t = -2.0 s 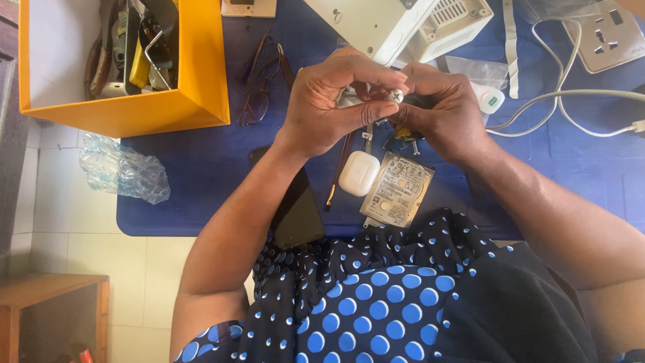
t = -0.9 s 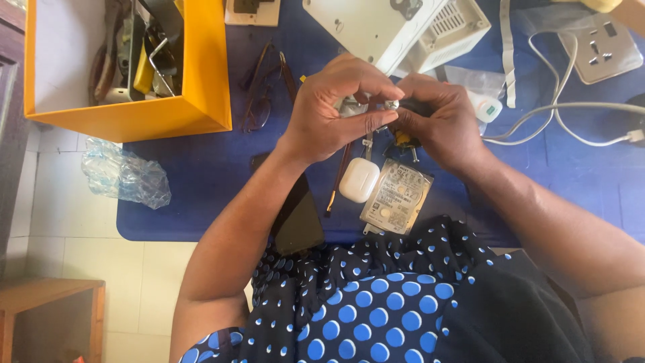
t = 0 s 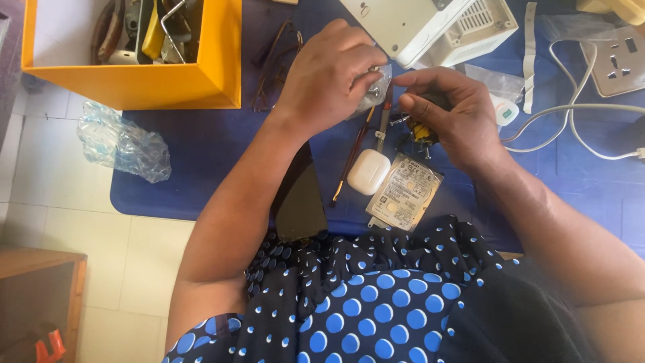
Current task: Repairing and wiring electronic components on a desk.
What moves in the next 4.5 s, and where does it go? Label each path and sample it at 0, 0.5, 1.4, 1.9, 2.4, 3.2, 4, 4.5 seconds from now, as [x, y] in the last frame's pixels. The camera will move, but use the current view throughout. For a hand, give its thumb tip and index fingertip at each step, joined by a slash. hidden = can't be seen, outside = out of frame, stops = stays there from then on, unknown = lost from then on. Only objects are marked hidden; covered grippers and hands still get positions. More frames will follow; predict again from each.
yellow patterned cloth: [421, 131] [434, 119] hidden hidden hidden [436, 98] [432, 66] [424, 77]
metal nail file with red handle: [384, 119] [384, 119] [384, 119] [384, 119] [391, 128] [409, 44] [414, 53] [423, 48]
left hand: [378, 76]/[381, 63] [371, 83]/[373, 75] [384, 95]/[384, 88] [385, 86]/[386, 78] [384, 83]/[386, 76] [393, 72]/[400, 53] [403, 77]/[416, 51] [399, 86]/[416, 51]
right hand: [405, 102]/[400, 84] [412, 97]/[413, 86] [403, 102]/[405, 97] [399, 111]/[390, 99] [409, 110]/[408, 99] [413, 85]/[418, 69] [438, 70]/[462, 48] [422, 71]/[444, 55]

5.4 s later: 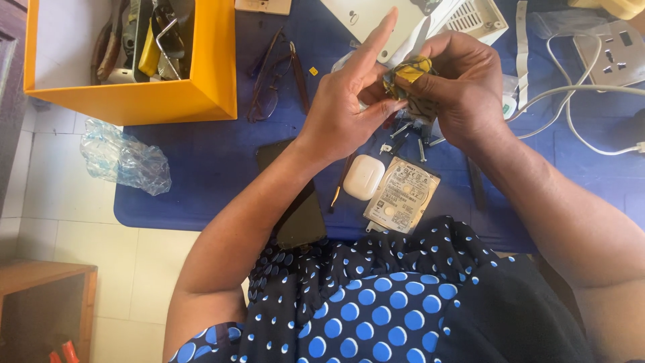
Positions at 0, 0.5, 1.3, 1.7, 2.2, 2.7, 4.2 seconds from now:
yellow patterned cloth: [411, 83] [437, 70] [396, 95] [392, 109] [399, 128] [408, 135] [394, 116]
metal nail file with red handle: [419, 42] [408, 89] [384, 48] [376, 45] [367, 47] [379, 65] [357, 43]
left hand: [403, 99]/[388, 11] [405, 111]/[400, 31] [386, 72]/[388, 70] [380, 70]/[384, 67] [369, 71]/[375, 73] [380, 93]/[388, 89] [364, 56]/[375, 51]
right hand: [409, 76]/[419, 64] [438, 51]/[447, 49] [396, 94]/[400, 67] [391, 99]/[390, 83] [393, 114]/[380, 98] [407, 116]/[383, 107] [389, 102]/[385, 95]

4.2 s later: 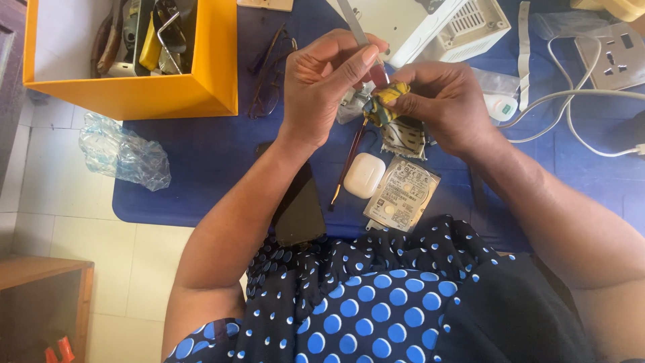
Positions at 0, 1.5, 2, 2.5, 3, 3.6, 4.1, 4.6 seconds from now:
yellow patterned cloth: [397, 116] [422, 112] [416, 119] [406, 127] [405, 127] [430, 102] stops
metal nail file with red handle: [362, 42] [384, 84] [379, 110] [370, 119] [362, 127] stops
red cuticle tool with short metal tip: [294, 46] [294, 46] [294, 46] [302, 52] [307, 56] [385, 53] [396, 73] [400, 71]
left hand: [368, 55]/[379, 50] [386, 93]/[387, 90] [320, 28]/[312, 34] [311, 73]/[298, 57] [300, 66]/[296, 52] [356, 66]/[365, 51] [377, 83]/[387, 68] [388, 79]/[399, 62]
right hand: [392, 102]/[388, 95] [403, 77]/[400, 66] [398, 80]/[397, 82] [381, 103]/[383, 105] [381, 104]/[387, 107] [424, 60]/[419, 45] [428, 57]/[431, 58] [432, 57]/[437, 61]

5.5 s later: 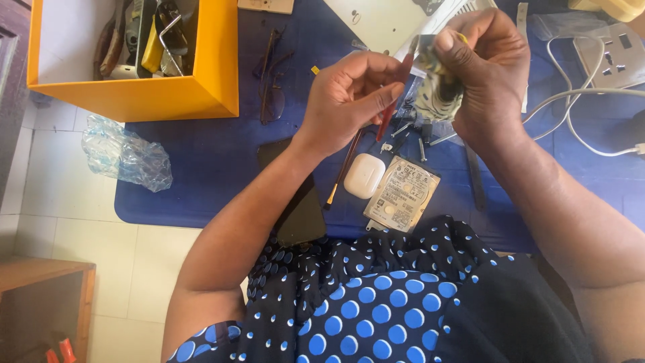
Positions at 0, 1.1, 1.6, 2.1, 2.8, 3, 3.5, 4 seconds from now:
yellow patterned cloth: [437, 83] [394, 121] [391, 127] [398, 139] [395, 133] [396, 122] [414, 106] [420, 97]
red cuticle tool with short metal tip: [397, 91] [380, 71] [370, 72] [368, 76] [372, 64] [375, 59] [392, 75] [396, 82]
left hand: [398, 91]/[401, 74] [373, 67]/[380, 61] [358, 58]/[368, 47] [353, 62]/[364, 51] [363, 60]/[377, 39] [365, 59]/[381, 47] [384, 81]/[401, 59] [398, 106]/[409, 61]
right hand: [445, 43]/[466, 59] [384, 103]/[396, 93] [381, 108]/[392, 98] [379, 122]/[384, 112] [384, 118]/[379, 100] [387, 107]/[388, 93] [404, 83]/[419, 79] [413, 69]/[431, 69]

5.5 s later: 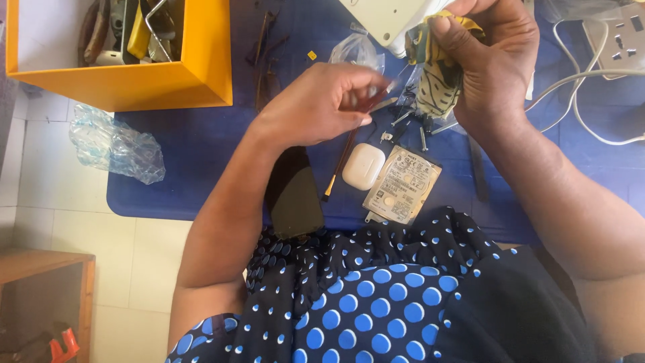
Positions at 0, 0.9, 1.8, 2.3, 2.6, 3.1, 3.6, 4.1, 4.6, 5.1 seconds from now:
yellow patterned cloth: [434, 69] [429, 75] [413, 97] [428, 65] [404, 97] [412, 85] [404, 113] [396, 101] [399, 102] [415, 90]
metal nail file with red handle: [381, 105] hidden [385, 83] [394, 63] [391, 59] [375, 41] [381, 37] [325, 29] [307, 27] [320, 67]
red cuticle tool with short metal tip: [375, 99] hidden [378, 66] [370, 76] [361, 84] [353, 67] [361, 62] [306, 52] [303, 57] [309, 53]
left hand: [369, 121]/[392, 86] [350, 114]/[362, 103] [378, 91]/[386, 31] [382, 84]/[384, 34] [378, 77]/[374, 19] [368, 64]/[360, 13] [373, 66]/[366, 18] [308, 25]/outside [307, 35]/[306, 12] [306, 58]/[313, 44]
right hand: [439, 22]/[458, 16] [426, 32]/[444, 25] [400, 67]/[411, 57] [438, 23]/[455, 26] [396, 73]/[408, 58] [411, 54]/[421, 49] [378, 94]/[376, 79] [371, 103]/[371, 99] [379, 88]/[380, 83] [397, 66]/[398, 57]

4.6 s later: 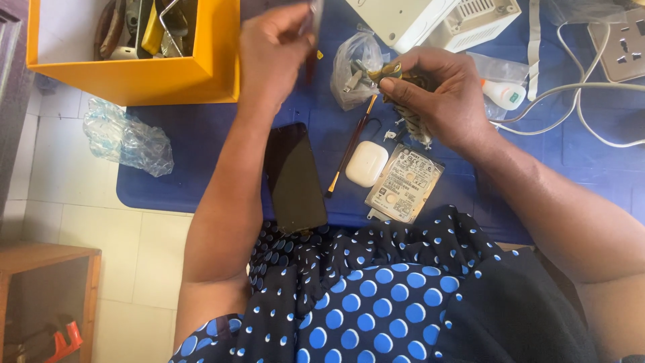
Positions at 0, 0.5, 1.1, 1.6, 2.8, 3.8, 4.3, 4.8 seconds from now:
yellow patterned cloth: [406, 101] [422, 90] [441, 79] [434, 83] [421, 91] [381, 119] [360, 134] [393, 94]
metal nail file with red handle: [315, 25] [328, 65] hidden hidden [317, 91] stops
red cuticle tool with short metal tip: [310, 55] [318, 51] hidden hidden [319, 81] stops
thin maroon brush with gold ends: [352, 146] [352, 146] [352, 146] [352, 146] [352, 146] [359, 152] [356, 157] [351, 123]
left hand: [315, 34]/[315, 11] [313, 57]/[321, 43] [331, 62]/[330, 47] [347, 47]/[349, 22] [399, 102]/[403, 85] [363, 37]/[359, 41] [386, 14]/[382, 14] outside
right hand: [386, 86]/[388, 82] [405, 65]/[407, 56] [445, 54]/[438, 36] [409, 99]/[411, 86] [414, 104]/[411, 85] [367, 135]/[365, 132] [364, 142]/[361, 139] [381, 113]/[371, 107]

